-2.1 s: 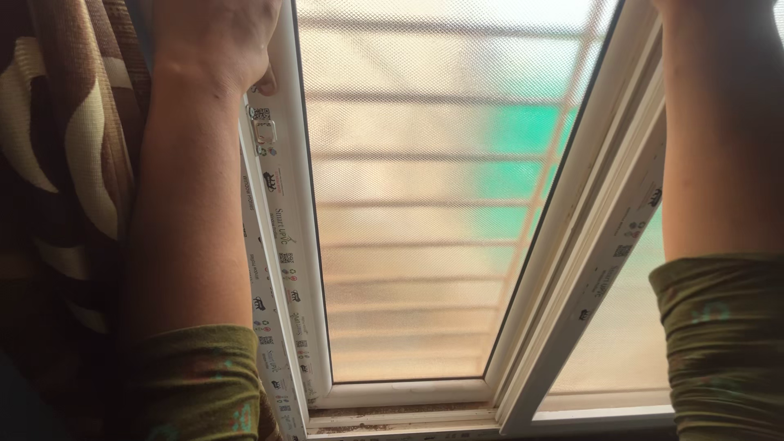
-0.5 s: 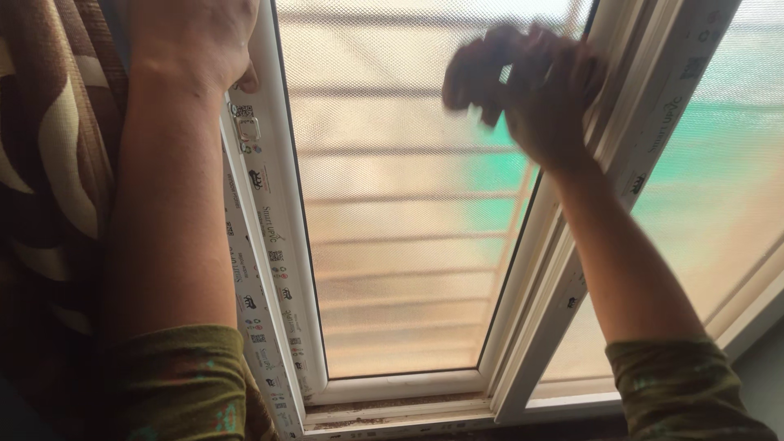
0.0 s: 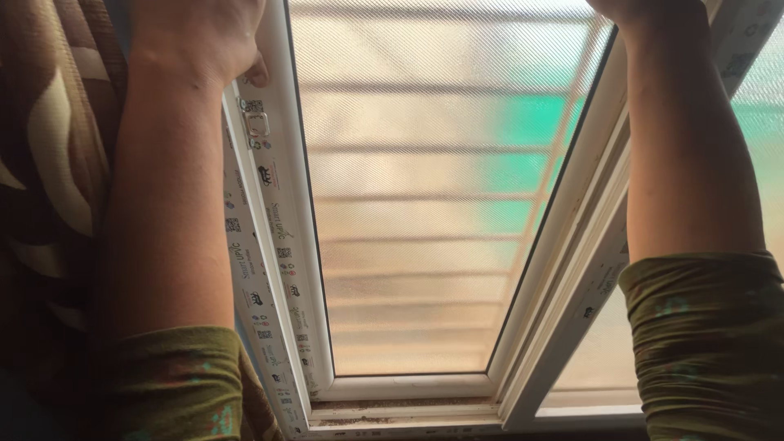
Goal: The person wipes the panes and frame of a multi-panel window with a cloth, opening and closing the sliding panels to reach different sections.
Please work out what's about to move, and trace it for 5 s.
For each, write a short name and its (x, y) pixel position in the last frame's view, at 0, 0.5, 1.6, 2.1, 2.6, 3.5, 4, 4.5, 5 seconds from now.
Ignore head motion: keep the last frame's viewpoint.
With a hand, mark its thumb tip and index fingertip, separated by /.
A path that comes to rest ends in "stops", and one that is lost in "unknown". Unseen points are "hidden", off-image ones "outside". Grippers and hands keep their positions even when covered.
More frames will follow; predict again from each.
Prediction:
dark reddish-brown cloth: (520, 43) (516, 25) (488, 164) outside (523, 7) (533, 21) (523, 24) (514, 27) (504, 29)
left hand: (258, 65)/(233, 31) (257, 54)/(233, 40) (244, 53)/(210, 10) (256, 64)/(223, 11) (244, 65)/(220, 30) (499, 50)/(501, 25) outside/(503, 1) unknown
right hand: (541, 5)/(524, 13) (540, 4)/(511, 25) (467, 177)/(460, 171) (535, 14)/outside unknown

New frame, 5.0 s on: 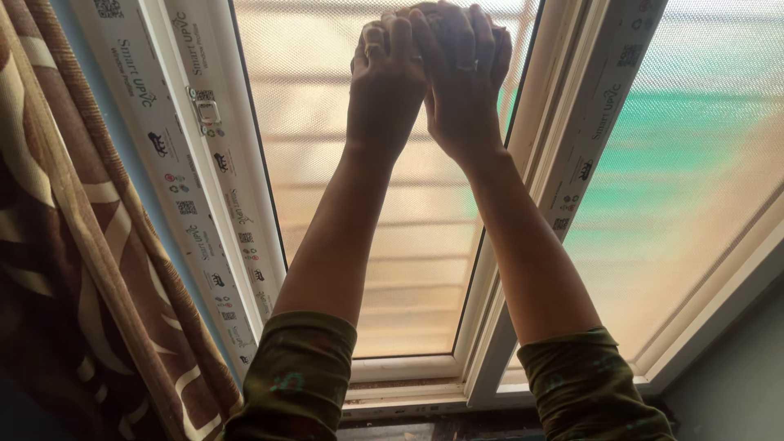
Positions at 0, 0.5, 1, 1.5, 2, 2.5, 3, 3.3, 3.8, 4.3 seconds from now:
dark reddish-brown cloth: (431, 27) (408, 109) (404, 122) (405, 40) (394, 29) (384, 19) (362, 56) (351, 88) (344, 140) (343, 138)
left hand: (398, 52)/(395, 10) (377, 124)/(372, 92) (371, 131)/(372, 102) (365, 53)/(365, 20) (358, 11)/(363, 12) (356, 30)/(355, 18) (332, 75)/(327, 34) (322, 105)/(316, 70) (319, 153)/(312, 123) (320, 144)/(315, 116)
right hand: (427, 68)/(422, 23) (403, 138)/(392, 98) (393, 145)/(390, 108) (394, 72)/(393, 25) (388, 31)/outside (385, 52)/outside (359, 94)/(346, 48) (350, 120)/(333, 78) (344, 165)/(328, 131) (346, 160)/(333, 124)

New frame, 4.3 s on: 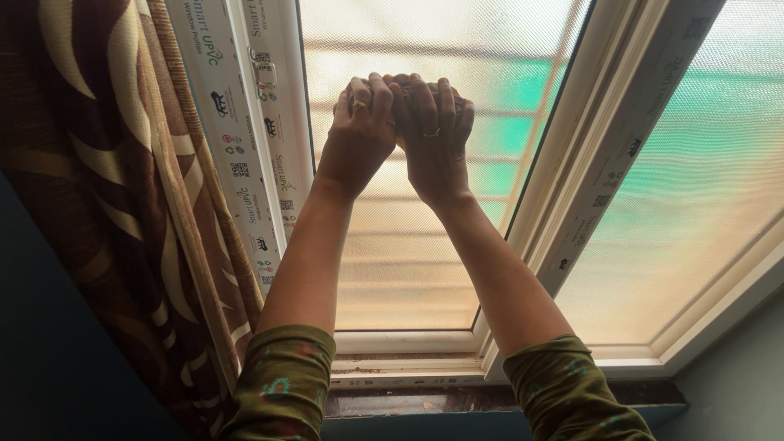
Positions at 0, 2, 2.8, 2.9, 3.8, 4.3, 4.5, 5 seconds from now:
dark reddish-brown cloth: (402, 100) hidden (360, 48) (360, 62) outside outside outside (361, 73)
right hand: (400, 125)/(395, 85) (384, 4)/outside (372, 75)/(340, 35) (364, 88)/(339, 49) (362, 25)/outside (366, 5)/outside (373, 21)/outside (373, 94)/(341, 73)

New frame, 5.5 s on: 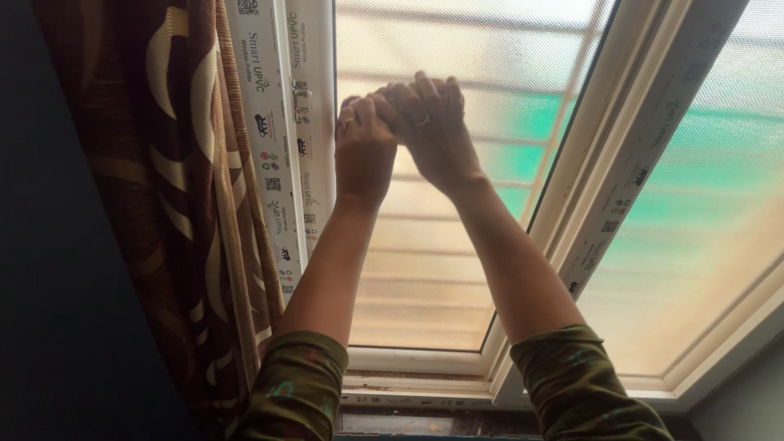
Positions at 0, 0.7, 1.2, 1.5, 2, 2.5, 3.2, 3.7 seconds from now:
dark reddish-brown cloth: (394, 105) (440, 14) (439, 63) (441, 81) (438, 92) (505, 58) (551, 32) (570, 27)
left hand: (371, 118)/(367, 105) (408, 35)/(406, 21) (403, 79)/(403, 52) (404, 98)/(405, 44) (393, 105)/(393, 31) (314, 69)/(335, 22) (299, 46)/(318, 8) (305, 45)/(313, 20)
right hand: (407, 120)/(378, 95) (435, 47)/(429, 5) (427, 91)/(429, 49) (407, 128)/(431, 62) (392, 101)/(415, 56) (489, 72)/(494, 44) (526, 47)/(563, 25) (542, 47)/(577, 24)

